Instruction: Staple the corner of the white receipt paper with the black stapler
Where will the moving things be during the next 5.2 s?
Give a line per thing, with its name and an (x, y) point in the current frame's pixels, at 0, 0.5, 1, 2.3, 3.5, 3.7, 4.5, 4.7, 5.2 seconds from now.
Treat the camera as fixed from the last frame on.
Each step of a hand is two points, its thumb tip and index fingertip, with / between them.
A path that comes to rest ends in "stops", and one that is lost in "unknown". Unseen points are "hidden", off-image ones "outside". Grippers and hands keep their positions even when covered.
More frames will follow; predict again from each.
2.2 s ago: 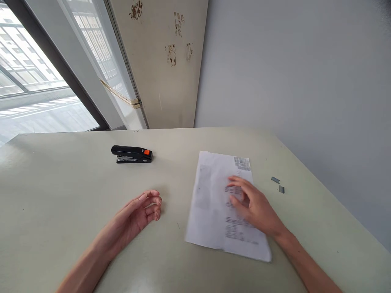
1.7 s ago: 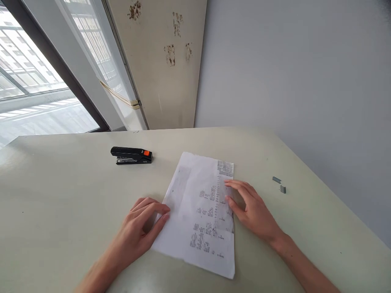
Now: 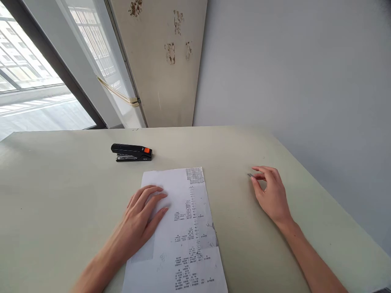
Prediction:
white printed receipt paper: (175, 229) (175, 229) (175, 229) (106, 229) (109, 225) stops
black stapler with orange button: (132, 152) (132, 152) (132, 152) (132, 152) (151, 148) (184, 161) (208, 184) stops
long silver staple strip: (250, 175) (224, 192) (224, 191) (208, 203) (192, 208) stops
left hand: (164, 210)/(168, 198) (164, 210)/(167, 197) (164, 211)/(167, 198) (104, 208)/(109, 189) (152, 149)/(144, 145) (184, 162)/(176, 157) (190, 199)/(180, 184) (191, 212)/(182, 204) (196, 212)/(192, 207)
right hand: (254, 177)/(252, 170) (230, 196)/(223, 191) (227, 195)/(226, 188) (210, 205)/(208, 203) (208, 190)/(204, 191) (221, 178)/(215, 177) (228, 174)/(218, 174) (226, 175)/(217, 175) (224, 175)/(215, 175)

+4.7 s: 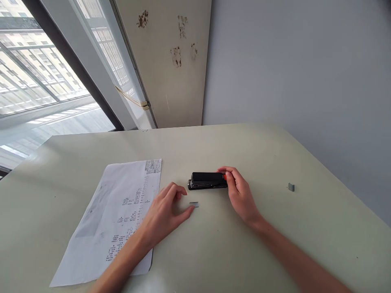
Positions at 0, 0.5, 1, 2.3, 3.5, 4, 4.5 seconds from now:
black stapler with orange button: (209, 180) (207, 180) (202, 188) (210, 186) stops
long silver staple strip: (194, 204) (194, 204) (194, 204) (184, 192) (176, 187) (178, 190) (179, 190)
left hand: (191, 207)/(183, 198) (196, 207)/(193, 202) (187, 195)/(184, 193) (180, 197)/(183, 191) (174, 190)/(177, 186) (177, 193)/(180, 190) (178, 193)/(180, 189)
right hand: (228, 172)/(218, 172) (225, 171)/(217, 172) (206, 192)/(204, 184) (214, 191)/(212, 183) stops

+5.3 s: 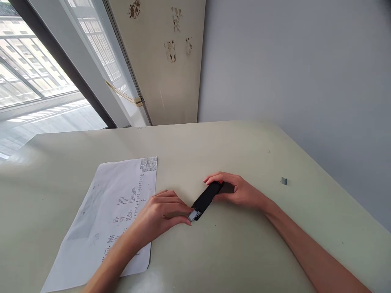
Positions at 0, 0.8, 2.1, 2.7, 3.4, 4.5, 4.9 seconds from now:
white printed receipt paper: (112, 214) (112, 214) (117, 214) (123, 224) (134, 248) (177, 257) (178, 262)
left hand: (191, 220)/(191, 216) (192, 210)/(188, 209) (148, 166)/(144, 161) (147, 166)/(142, 171) (162, 181)/(158, 186) (180, 187)/(176, 193) (175, 204)/(175, 194)
right hand: (214, 197)/(207, 185) (207, 201)/(202, 188) (205, 201)/(204, 191) (204, 200)/(204, 190) (204, 202)/(204, 192) (211, 192)/(207, 184) (200, 183)/(196, 178)

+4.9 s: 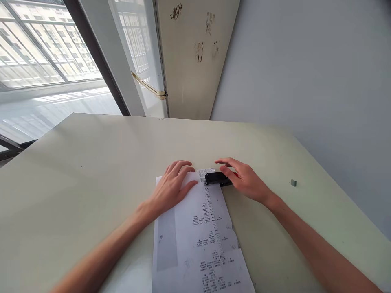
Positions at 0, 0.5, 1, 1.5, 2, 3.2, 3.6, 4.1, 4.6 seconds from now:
black stapler with orange button: (222, 178) (220, 179) (214, 179) (214, 180) (214, 180) (214, 179) (213, 180) stops
left hand: (196, 181)/(196, 174) (200, 211)/(209, 195) unknown
right hand: (221, 166)/(215, 164) (209, 156)/(206, 165) (204, 160)/(202, 168) (205, 161)/(204, 171) (205, 162)/(200, 167) stops

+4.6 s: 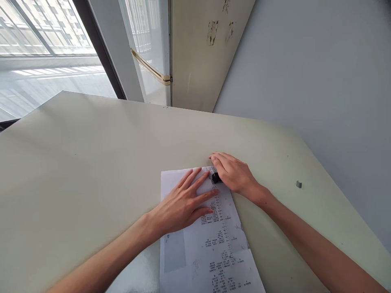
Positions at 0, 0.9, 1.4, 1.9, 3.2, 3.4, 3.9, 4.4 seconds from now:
black stapler with orange button: (220, 177) (221, 177) (219, 177) (220, 177) (215, 180) (214, 181) (244, 174) (225, 176)
right hand: (216, 158)/(208, 162) (216, 157)/(209, 161) (215, 157)/(208, 162) (215, 157)/(208, 161) (211, 163)/(206, 159) (210, 163)/(205, 158) (206, 165)/(204, 156) (225, 168)/(213, 167)

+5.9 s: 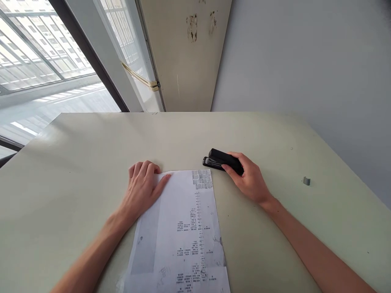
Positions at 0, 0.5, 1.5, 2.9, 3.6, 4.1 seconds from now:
white printed receipt paper: (178, 232) (182, 229) (255, 173) (257, 177) stops
black stapler with orange button: (224, 162) (227, 159) (246, 146) (190, 184) stops
left hand: (168, 176)/(161, 176) (168, 226)/(172, 193) (238, 160)/(239, 152) (182, 190)/(180, 188) (176, 189)/(171, 190) (175, 190)/(172, 190)
right hand: (225, 165)/(226, 157) (226, 162)/(227, 156) (247, 152)/(248, 143) (192, 191)/(188, 182) (210, 174)/(201, 168) (210, 176)/(201, 174)

